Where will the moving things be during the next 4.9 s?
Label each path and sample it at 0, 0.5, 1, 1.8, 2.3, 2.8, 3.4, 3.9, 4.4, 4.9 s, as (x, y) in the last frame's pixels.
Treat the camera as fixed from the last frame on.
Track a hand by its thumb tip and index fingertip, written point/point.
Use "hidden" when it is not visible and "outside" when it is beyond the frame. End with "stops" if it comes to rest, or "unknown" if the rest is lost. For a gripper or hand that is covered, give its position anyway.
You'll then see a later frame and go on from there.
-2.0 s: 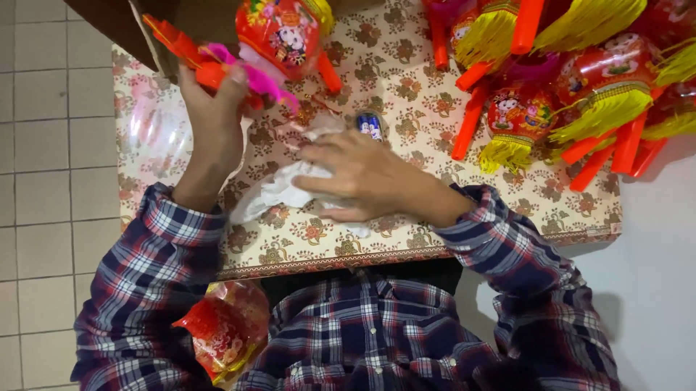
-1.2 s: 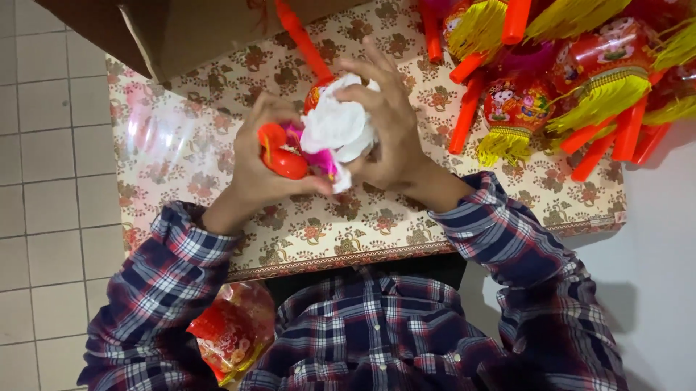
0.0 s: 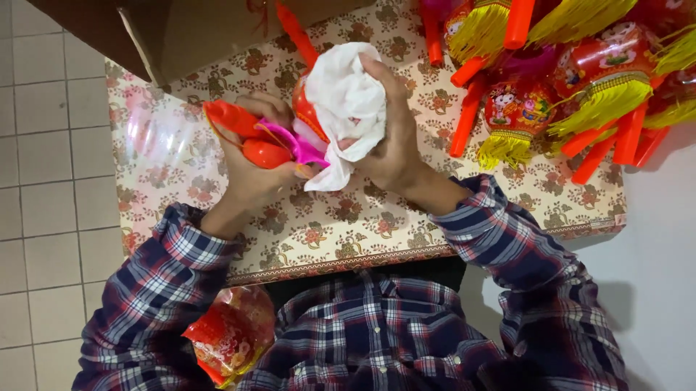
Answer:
red toy lantern with pink top and yellow fringe: (318, 111) (329, 100) (310, 76) (326, 95) (302, 78) (305, 78) (337, 118) (342, 130) (339, 134) (308, 92)
white wiping tissue: (346, 103) (365, 96) (414, 97) (366, 72) (381, 119) (343, 140) (372, 112) (377, 101) (358, 116) (342, 135)
left hand: (310, 158)/(277, 122) (300, 154)/(287, 98) (215, 86)/(277, 86) (243, 95)/(291, 93) (211, 103)/(277, 81) (226, 113)/(255, 87) (342, 176)/(333, 189) (334, 184)/(348, 204) (339, 177)/(358, 199) (252, 117)/(248, 100)
right hand: (337, 141)/(371, 63) (375, 106)/(374, 69) (387, 104)/(448, 78) (405, 123)/(339, 89) (450, 75)/(355, 166) (338, 135)/(351, 116) (356, 118)/(361, 68) (359, 104)/(351, 79) (351, 116)/(345, 113) (329, 126)/(299, 85)

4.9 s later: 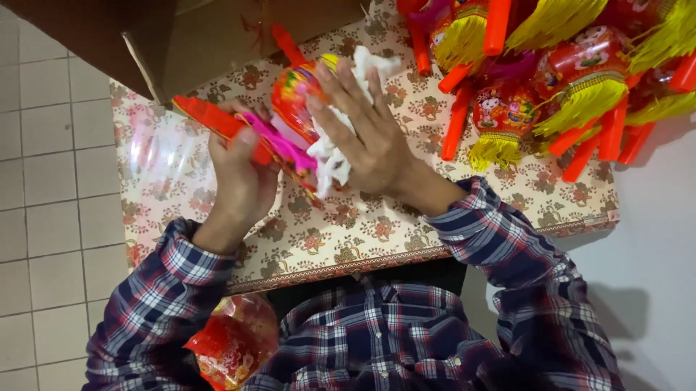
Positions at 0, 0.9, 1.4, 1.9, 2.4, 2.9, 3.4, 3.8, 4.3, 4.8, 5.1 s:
red toy lantern with pink top and yellow fringe: (302, 103) (308, 133) (654, 50) outside outside outside hidden hidden hidden hidden hidden
white wiping tissue: (335, 141) (318, 152) stops
red toy lantern with pink top and yellow fringe: hidden hidden hidden outside outside outside outside outside outside (188, 19) (227, 50)
orange-red tube lantern handle: (288, 46) (288, 46) (288, 46) (288, 46) (288, 46) (288, 46) (288, 46) (288, 46) (233, 36) (265, 87) (317, 27)
left hand: (251, 129)/(247, 113) (169, 102)/(247, 103) (438, 29)/outside outside outside (669, 14)/outside (343, 13)/(333, 27) (252, 63)/(262, 63) (256, 66)/(194, 17) (240, 52)/(195, 3) (301, 103)/(189, 23)
right hand: (323, 134)/(294, 96) (304, 175)/(308, 97) (586, 99)/outside unknown

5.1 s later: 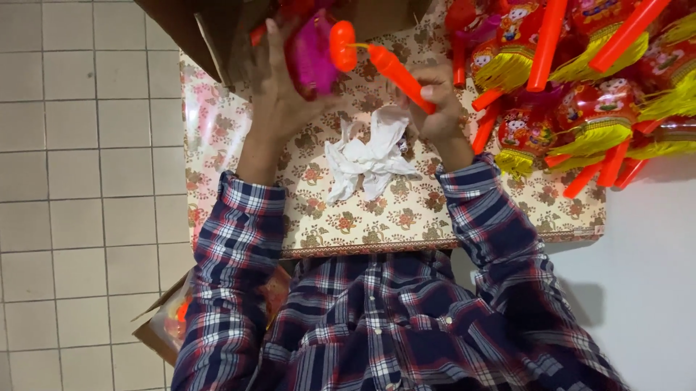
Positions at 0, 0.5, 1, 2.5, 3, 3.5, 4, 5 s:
white wiping tissue: (370, 155) (370, 155) (370, 155) (363, 98) (361, 114) (362, 107) (377, 99) (367, 101)
red toy lantern with pink top and yellow fringe: (299, 56) (295, 63) (320, 99) (341, 97) (341, 91) (343, 86) (349, 95) (355, 100)
orange-red tube lantern handle: (401, 77) (420, 37) (406, 43) (431, 41) stops
left hand: (344, 100)/(269, 27) (327, 85)/(272, 35) (326, 91)/(327, 65) (347, 108)/(332, 78) (330, 108)/(324, 92) (331, 108)/(319, 87) (339, 108)/(340, 82) (350, 111)/(342, 90)
right hand: (420, 92)/(400, 101) (428, 56)/(410, 56) (412, 64)/(415, 65) (348, 129)/(357, 100) (355, 125)/(368, 120) (362, 113)/(365, 97) (366, 119)/(383, 88) (375, 109)/(384, 87)

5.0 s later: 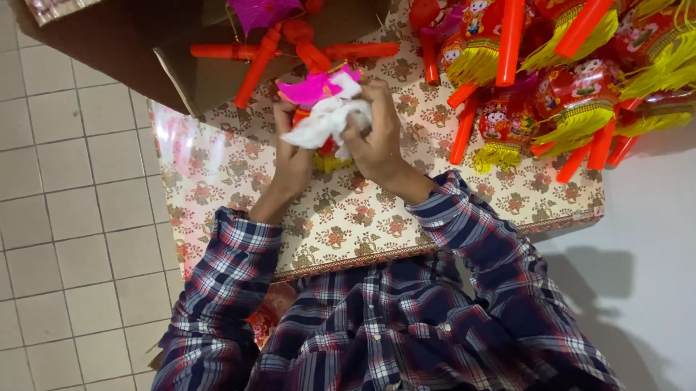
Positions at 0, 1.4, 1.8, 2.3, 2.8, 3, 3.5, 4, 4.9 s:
white wiping tissue: (329, 119) (350, 112) (306, 129) (354, 113) (366, 110) (369, 108) (370, 96) (367, 89) (353, 128)
red toy lantern with pink top and yellow fringe: (318, 119) (323, 117) (291, 101) (289, 103) (323, 121) (324, 126) (323, 124) (322, 119) (307, 122)
left hand: (315, 130)/(306, 108) (307, 131)/(309, 85) (292, 126)/(295, 92) (310, 133)/(270, 84) (338, 143)/(311, 101) (340, 148)/(316, 106) (336, 142)/(310, 104) (336, 136)/(309, 99) (332, 126)/(301, 94)
right hand: (340, 125)/(348, 99) (348, 126)/(345, 97) (330, 129)/(320, 106) (348, 128)/(343, 121) (354, 119)/(348, 82) (351, 112)/(349, 62) (372, 96)/(359, 76) (376, 111)/(362, 60) (357, 114)/(350, 107)

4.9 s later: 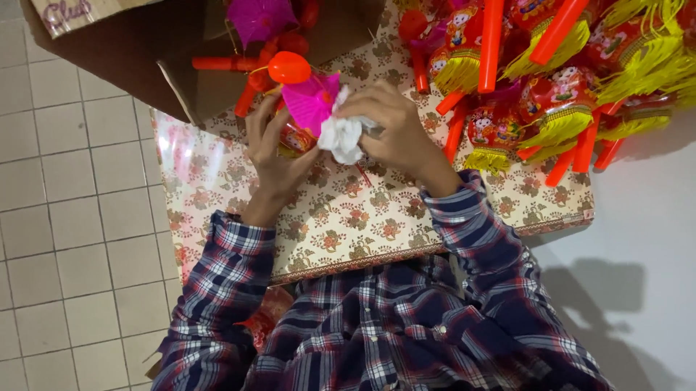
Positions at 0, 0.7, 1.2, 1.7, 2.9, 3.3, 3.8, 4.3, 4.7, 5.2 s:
white wiping tissue: (344, 134) (336, 146) (334, 136) (341, 109) (348, 78) (374, 89) stops
red toy lantern with pink top and yellow fringe: (301, 128) (309, 126) (308, 121) (303, 130) (260, 113) (319, 132) (315, 138) (312, 124) (321, 149) (317, 158)
orange-red tube lantern handle: hidden (273, 85) (290, 84) (309, 87) (302, 64) hidden hidden hidden (252, 179) (266, 199)
left hand: (326, 132)/(295, 102) (334, 136)/(313, 106) (336, 139)/(324, 121) (317, 149)/(307, 112) (221, 105)/(250, 109) (299, 131)/(309, 103) (302, 142)/(302, 102) (294, 139)/(295, 94) (338, 171)/(320, 126) (334, 182)/(305, 131)
right hand: (349, 121)/(341, 114) (344, 135)/(341, 124) (351, 124)/(345, 116) (368, 106)/(359, 93) (358, 100)/(358, 80) (353, 123)/(347, 106) (337, 155)/(349, 100) (330, 156)/(346, 106) (373, 153)/(367, 97) (328, 156)/(332, 119)

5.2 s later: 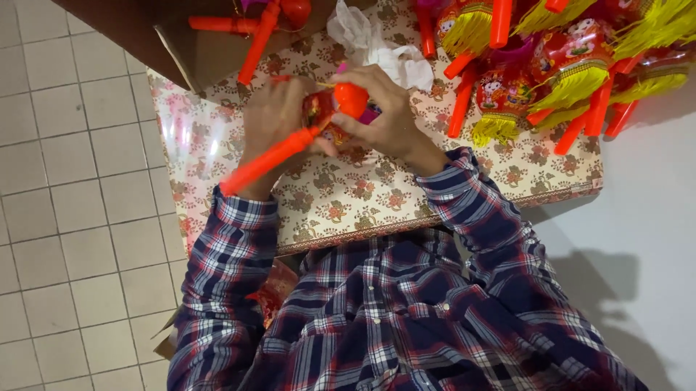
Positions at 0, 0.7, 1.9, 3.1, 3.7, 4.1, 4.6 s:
red toy lantern with pink top and yellow fringe: (322, 114) (304, 140) (277, 130) stops
orange-red tube lantern handle: (270, 161) (345, 85) (361, 113) (357, 127) (367, 127) (381, 116) (338, 128)
left hand: (339, 145)/(308, 94) (318, 112)/(307, 76) (342, 123)/(333, 98) (347, 134)/(336, 114) (351, 135)/(334, 119) (353, 143)/(349, 125) (350, 137)/(346, 112)
right hand: (332, 118)/(336, 79) (363, 111)/(348, 65) (363, 122)/(365, 104) (364, 133)/(365, 121) (371, 132)/(369, 122) (386, 124)/(386, 105) (382, 130)/(374, 127)

